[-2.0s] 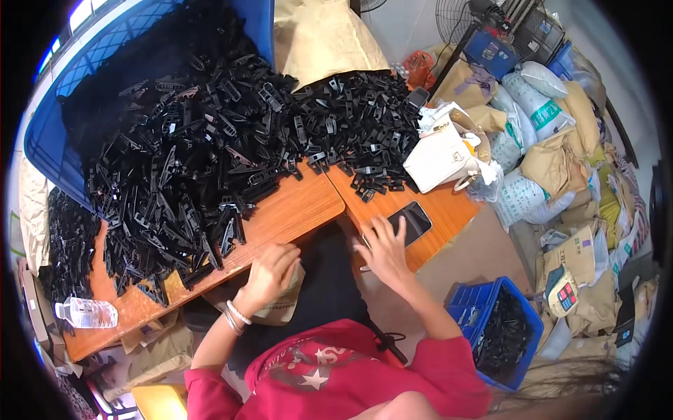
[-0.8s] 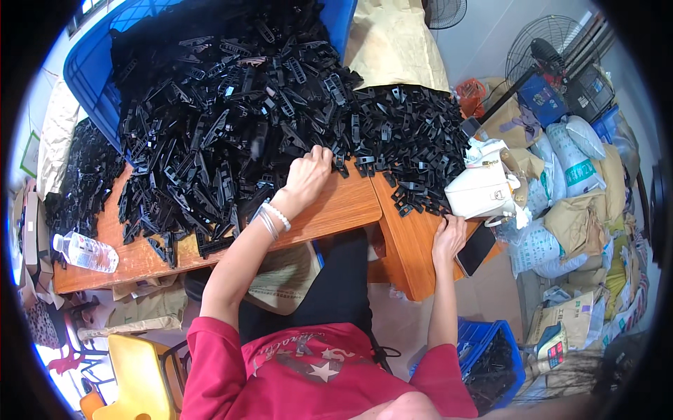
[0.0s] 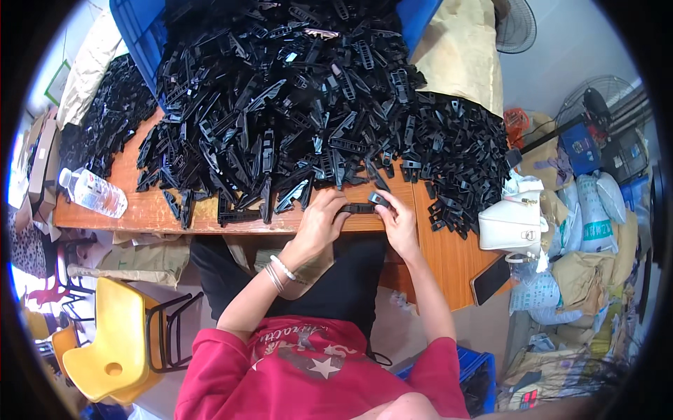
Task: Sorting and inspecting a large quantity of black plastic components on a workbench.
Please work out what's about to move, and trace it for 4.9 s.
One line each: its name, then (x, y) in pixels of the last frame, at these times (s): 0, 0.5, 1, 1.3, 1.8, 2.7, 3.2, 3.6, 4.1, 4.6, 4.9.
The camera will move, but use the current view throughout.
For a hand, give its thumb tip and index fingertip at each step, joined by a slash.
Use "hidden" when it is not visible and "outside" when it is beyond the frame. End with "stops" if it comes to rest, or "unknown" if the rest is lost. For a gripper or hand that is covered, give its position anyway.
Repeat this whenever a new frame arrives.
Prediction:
long black plastic clip body: (356, 208) (358, 215) (365, 222) (449, 249) hidden hidden hidden hidden hidden hidden hidden
small black plastic clip lever: (379, 199) (372, 217) (376, 223) (455, 244) hidden hidden hidden hidden hidden hidden hidden
long black plastic clip body: (376, 176) (376, 176) (376, 176) (376, 171) (364, 209) (363, 210) (364, 211) (364, 211) (366, 212) hidden hidden
small black plastic clip lever: hidden hidden hidden hidden (440, 222) (390, 201) (391, 204) (388, 209) (373, 212) hidden hidden
left hand: (346, 214)/(347, 203) (345, 218)/(346, 207) (359, 232)/(354, 208) (382, 200)/(387, 190) (359, 217)/(362, 205) (356, 215)/(355, 204) (354, 215)/(355, 204) (353, 216)/(355, 204) (360, 221)/(359, 207) (348, 214)/(347, 207) (345, 212)/(345, 207)
right hand: (378, 207)/(378, 193) (375, 225)/(377, 211) (376, 233)/(379, 221) (462, 245)/(460, 229) (434, 229)/(436, 224) (386, 204)/(394, 196) (388, 209)/(393, 203) (388, 217)/(390, 207) (374, 221)/(374, 210) (487, 372)/(492, 372) (501, 362)/(506, 362)

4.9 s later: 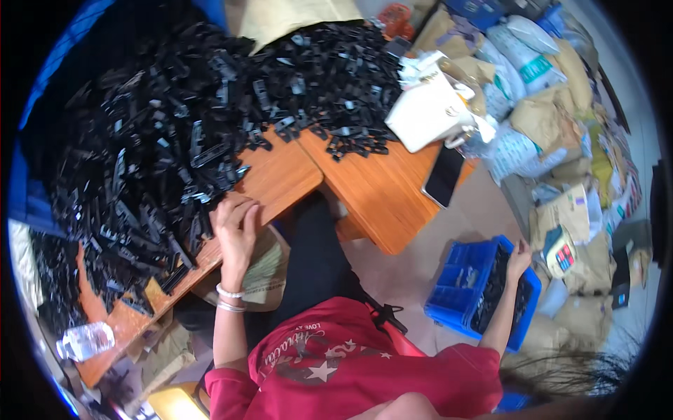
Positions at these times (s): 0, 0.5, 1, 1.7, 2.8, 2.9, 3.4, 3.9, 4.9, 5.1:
long black plastic clip body: hidden (238, 173) (257, 183) (280, 188) (311, 158) (309, 162) (321, 181) (304, 178) hidden hidden
small black plastic clip lever: hidden hidden (322, 145) (298, 181) (310, 152) (311, 156) (317, 176) hidden hidden hidden
long black plastic clip body: hidden hidden hidden hidden (253, 175) (255, 175) (263, 183) (266, 183) (268, 187) (269, 191)
small black plastic clip lever: hidden hidden hidden hidden (278, 128) (277, 129) (289, 150) (272, 176) (279, 175) (275, 184)
left hand: (251, 210)/(249, 206) (244, 178)/(231, 158) (267, 203)/(261, 190) (274, 195)/(268, 184) (255, 195)/(253, 181) (256, 193)/(252, 179) (266, 190)/(254, 177) (267, 189)/(265, 187) (262, 200)/(256, 189) (265, 201)/(258, 191)
right hand: (511, 240)/(516, 237) (339, 155)/(336, 145) (325, 151)/(322, 141) (299, 191)/(293, 173) (288, 127)/(301, 139) (277, 137)/(290, 140) (294, 157)/(296, 154) (280, 181)/(273, 169) (286, 183)/(278, 173) (281, 190)/(272, 182)

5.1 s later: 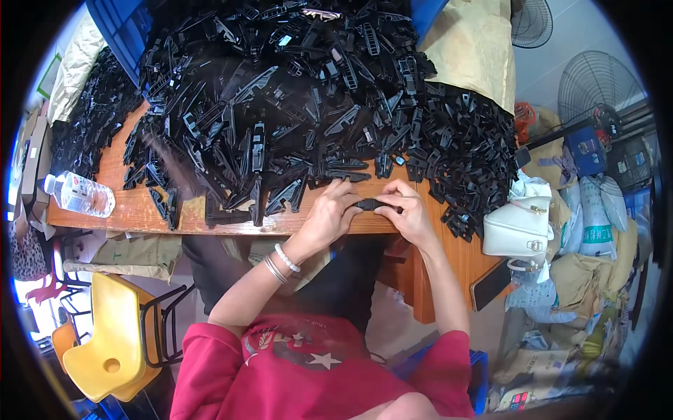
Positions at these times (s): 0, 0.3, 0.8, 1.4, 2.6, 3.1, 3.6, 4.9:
long black plastic clip body: (368, 205) (417, 241) hidden hidden hidden hidden hidden hidden
small black plastic clip lever: (379, 204) (430, 246) hidden hidden hidden hidden hidden hidden
long black plastic clip body: hidden hidden (359, 174) (364, 194) (372, 212) (385, 221) (397, 230) hidden
small black plastic clip lever: hidden hidden hidden (448, 223) (385, 211) (391, 216) (398, 221) hidden
long black plastic clip body: hidden hidden hidden hidden (284, 197) (283, 190) (324, 214) hidden
small black plastic clip lever: hidden hidden hidden hidden (321, 186) (321, 185) (389, 191) hidden
left hand: (359, 211)/(360, 198) (368, 217)/(356, 190) (358, 195)/(359, 176) (353, 196)/(357, 189) (363, 230)/(361, 205) (294, 205)/(290, 193) (329, 220)/(326, 202) (317, 217)/(326, 202)
right hand: (377, 212)/(375, 199) (430, 258)/(435, 247) (489, 361)/(494, 361) (445, 229)/(448, 223) (381, 218)/(380, 204) (334, 187)/(335, 183) (391, 197)/(387, 179) (475, 309)/(481, 305)

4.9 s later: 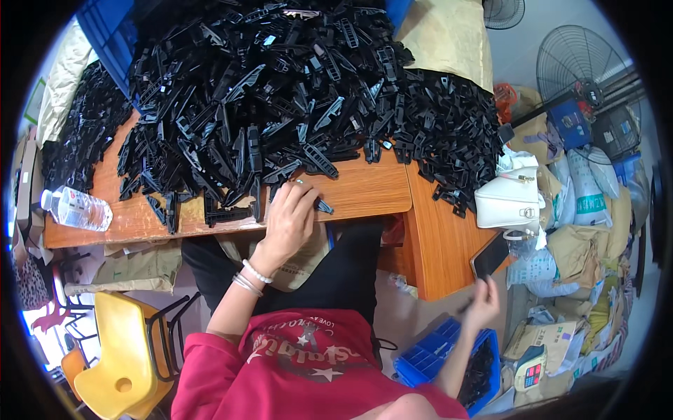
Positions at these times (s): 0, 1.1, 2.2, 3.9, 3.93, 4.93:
long black plastic clip body: (320, 205) (336, 201) (404, 184) hidden hidden hidden
small black plastic clip lever: hidden (398, 169) (406, 180) hidden hidden hidden
long black plastic clip body: hidden hidden (328, 160) (355, 194) (355, 194) hidden
left hand: (311, 207)/(318, 191) (327, 207)/(325, 192) (327, 182)/(332, 157) (342, 197)/(344, 187) (343, 198)/(344, 188) (270, 227)/(261, 215)
right hand: (475, 284)/(480, 280) (397, 172)/(400, 164) (412, 184)/(404, 178) (365, 203)/(364, 188) (362, 203)/(362, 189) (453, 228)/(454, 220)

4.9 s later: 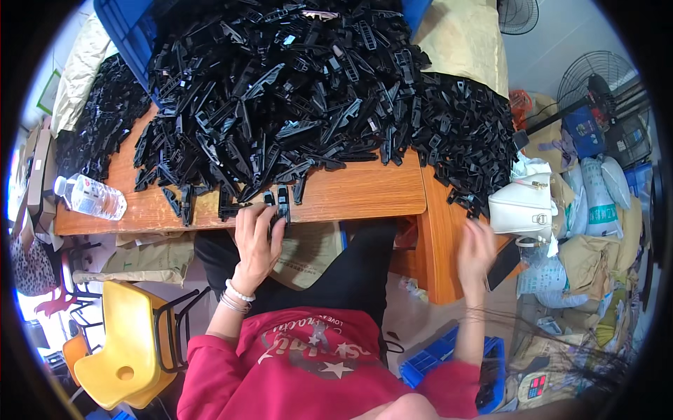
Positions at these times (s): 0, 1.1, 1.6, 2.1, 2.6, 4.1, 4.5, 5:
long black plastic clip body: (283, 203) (331, 214) (346, 207) (347, 206) (411, 182) (379, 223) (391, 259) hidden
small black plastic clip lever: hidden (388, 179) (381, 189) (355, 205) (415, 180) (380, 216) (398, 253) hidden
long black plastic clip body: (269, 202) (326, 196) (335, 187) (335, 187) (340, 189) (346, 197) (376, 223) hidden
small black plastic clip lever: hidden hidden hidden hidden hidden (366, 196) (388, 226) hidden
left hand: (285, 224)/(276, 211) (319, 214)/(324, 197) (332, 208)/(331, 195) (333, 210)/(334, 198) (331, 197)/(328, 180) (333, 203)/(331, 191) (334, 213)/(327, 190) (350, 196)/(351, 184)
right hand: (468, 231)/(470, 224) (399, 173)/(394, 179) (375, 198)/(380, 184) (348, 215)/(352, 198) (413, 158)/(411, 165) (364, 201)/(361, 188) (392, 236)/(394, 224) (500, 384)/(499, 385)

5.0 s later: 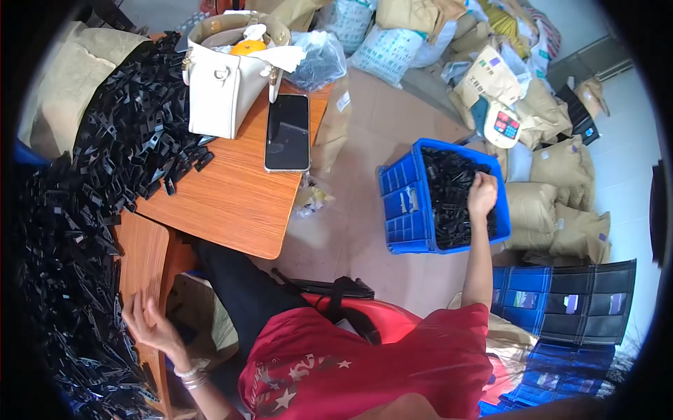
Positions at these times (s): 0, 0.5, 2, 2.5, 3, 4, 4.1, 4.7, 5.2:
long black plastic clip body: (131, 312) (131, 312) (131, 312) (131, 312) (131, 312) (131, 312) (131, 312) (138, 296) (147, 293)
small black plastic clip lever: hidden hidden hidden hidden hidden hidden hidden (128, 205) (147, 238)
left hand: (147, 297)/(139, 290) (294, 246)/(257, 218) (291, 242)/(254, 222) (280, 230)/(274, 216) (218, 307)/(212, 300) (190, 338)/(184, 335) (181, 338)/(173, 336) (150, 303)/(134, 291) (154, 301)/(141, 292)
right hand: (472, 175)/(473, 175) (330, 256)/(330, 256) (317, 286)/(317, 285) (435, 195)/(445, 182) (291, 215)/(295, 223) unknown

